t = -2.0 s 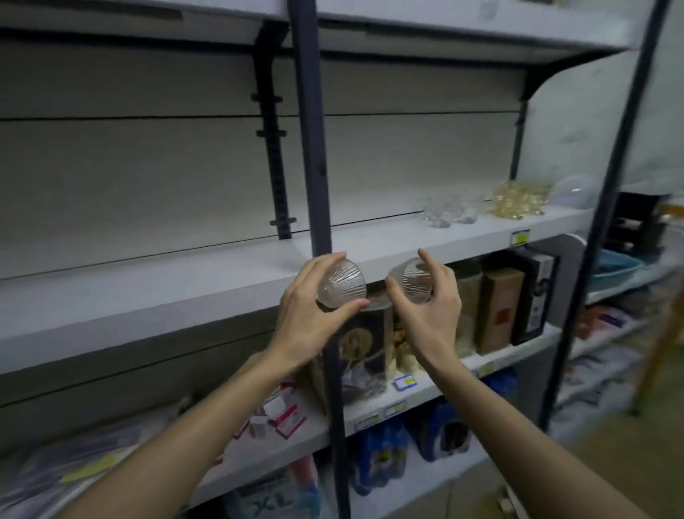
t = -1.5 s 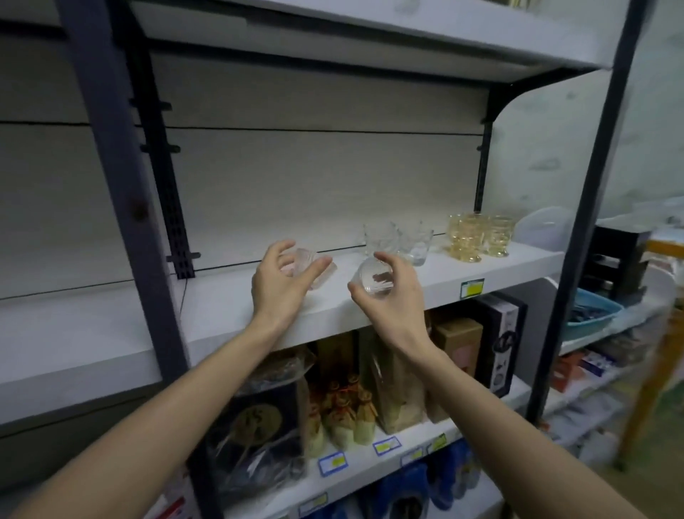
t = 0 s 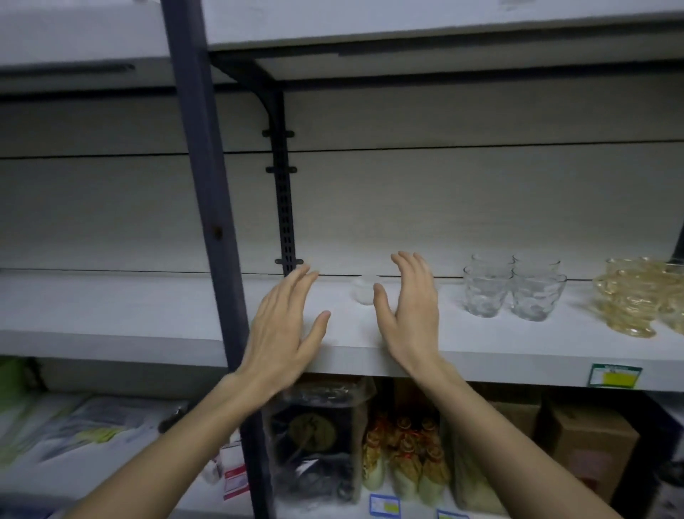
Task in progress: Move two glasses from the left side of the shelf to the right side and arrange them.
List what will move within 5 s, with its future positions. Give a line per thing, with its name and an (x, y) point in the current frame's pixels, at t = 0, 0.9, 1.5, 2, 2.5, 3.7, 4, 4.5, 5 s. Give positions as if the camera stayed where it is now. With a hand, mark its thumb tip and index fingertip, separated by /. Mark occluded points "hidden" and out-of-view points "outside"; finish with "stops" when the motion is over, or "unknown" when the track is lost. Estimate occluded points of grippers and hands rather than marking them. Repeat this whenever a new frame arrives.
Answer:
small ribbed glass cup: hidden outside outside outside outside outside outside outside (164, 394)
small ribbed glass cup: hidden outside outside outside outside outside (34, 287) (23, 332) (228, 400)
left hand: (326, 311)/(315, 270) outside outside outside outside outside outside outside/(7, 326) (165, 387)/(172, 396)
right hand: (382, 284)/(396, 257) outside outside outside outside outside/(14, 274) (20, 290)/(62, 277) (16, 347)/(73, 305) (208, 408)/(283, 370)

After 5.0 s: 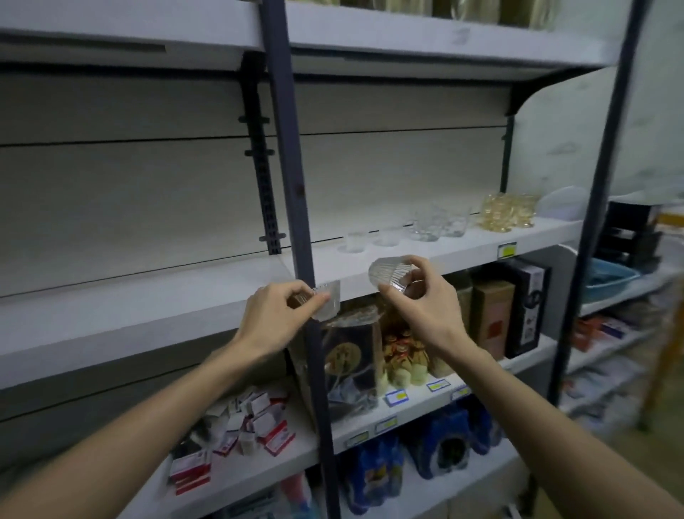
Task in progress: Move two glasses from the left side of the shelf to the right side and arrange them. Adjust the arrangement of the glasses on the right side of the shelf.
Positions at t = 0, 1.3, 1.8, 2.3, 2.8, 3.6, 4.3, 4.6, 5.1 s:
small ribbed glass cup: (354, 242) (354, 242) (358, 238) (371, 215) (382, 234) (394, 231) stops
small ribbed glass cup: (389, 235) (389, 235) (383, 233) (396, 211) (401, 234) (394, 243) stops
small ribbed glass cup: (324, 301) (378, 250) (378, 250) (378, 250) (378, 250) (378, 250) (378, 250) hidden hidden
small ribbed glass cup: (391, 275) (405, 239) stops
clear dimpled tumbler: (427, 227) (427, 227) (427, 227) (427, 227) (427, 227) (427, 227) (423, 209) (423, 192) (422, 213)
left hand: (328, 293)/(321, 306) (385, 220)/(375, 228) (373, 238)/(349, 231) (382, 217)/(362, 209) (393, 237)/(371, 230) (442, 213)/(413, 204) (447, 192)/(414, 186) (444, 178)/(415, 174) (446, 200)/(412, 195)
right hand: (383, 282)/(402, 258) (406, 222)/(402, 209) (380, 238)/(377, 230) (391, 211)/(389, 198) (399, 235)/(393, 222) (463, 198)/(464, 185) (455, 215)/(463, 196) (456, 214)/(465, 195) (461, 209)/(471, 193)

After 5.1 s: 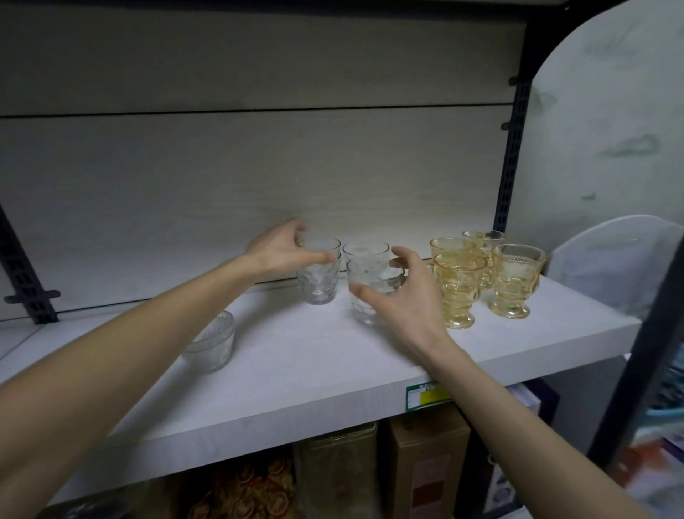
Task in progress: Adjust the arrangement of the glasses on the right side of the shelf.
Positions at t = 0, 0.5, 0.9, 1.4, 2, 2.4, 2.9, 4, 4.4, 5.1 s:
small ribbed glass cup: (104, 363) (104, 363) (104, 363) (104, 363) (104, 363) (105, 362) (106, 361) (103, 384) stops
small ribbed glass cup: (211, 337) (211, 337) (211, 337) (211, 337) (211, 337) (211, 337) (208, 334) (184, 371) stops
small ribbed glass cup: hidden hidden hidden hidden hidden hidden (121, 372) (107, 404) stops
small ribbed glass cup: (212, 352) (212, 352) (212, 352) (212, 352) (212, 352) (212, 352) (206, 355) (185, 395) (185, 395) hidden
clear dimpled tumbler: (318, 263) (311, 267) (308, 269) (304, 279) (313, 322) (318, 324) (316, 338) stops
clear dimpled tumbler: (374, 291) (367, 218) (361, 255) (353, 268) (376, 306) (383, 311) hidden (376, 316) stops
clear dimpled tumbler: (318, 284) (312, 285) (310, 289) (306, 300) (316, 350) (319, 353) (321, 362) stops
clear dimpled tumbler: (367, 260) (367, 260) (360, 275) (355, 289) (380, 336) (385, 340) hidden (378, 340) stops
left hand: (338, 254)/(306, 230) (332, 272)/(301, 240) (323, 276)/(302, 247) (329, 282)/(293, 256) (347, 325)/(302, 289) (352, 339)/(297, 271) (144, 358)/(151, 300) (100, 376)/(140, 290) (311, 274)/(297, 235) (501, 274)/(453, 233)
right hand: (354, 283)/(395, 242) (346, 212)/(390, 187) (341, 248)/(378, 223) (336, 268)/(369, 235) (353, 314)/(375, 264) (361, 324)/(381, 263) (146, 351)/(185, 280) (107, 347)/(169, 293) (369, 230)/(376, 206) (520, 274)/(512, 237)

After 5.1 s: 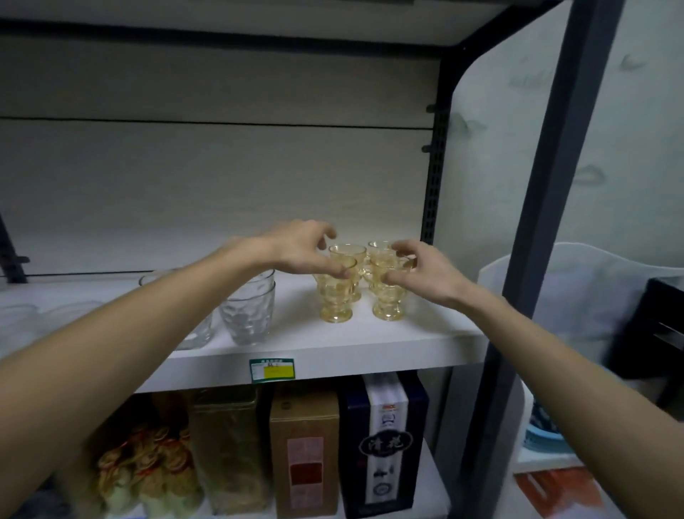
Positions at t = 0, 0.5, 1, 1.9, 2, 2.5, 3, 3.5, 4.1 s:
amber footed glass mug: (336, 290) (337, 289) (341, 295) (351, 304) stops
amber footed glass mug: (390, 288) (397, 293) (398, 294) stops
amber footed glass mug: (346, 260) (346, 260) (346, 260) (346, 260) (346, 260) (347, 260) (338, 261) (331, 270) (344, 270)
amber footed glass mug: (382, 257) (382, 257) (382, 257) (382, 257) (382, 257) (386, 256) (396, 260) (387, 264) (389, 266)
left hand: (352, 275)/(336, 238) (354, 276)/(332, 260) (344, 290)/(340, 257) (379, 298)/(347, 273) (387, 270)/(351, 270) (354, 253)/(356, 233) (356, 259)/(346, 242) (354, 256)/(339, 258) (367, 253)/(332, 267)
right hand: (382, 278)/(394, 246) (385, 283)/(393, 251) (406, 292)/(393, 255) (381, 287)/(403, 267) (383, 253)/(400, 255) (377, 255)/(369, 238) (376, 249)/(403, 255) (370, 252)/(379, 256) (373, 247)/(377, 257)

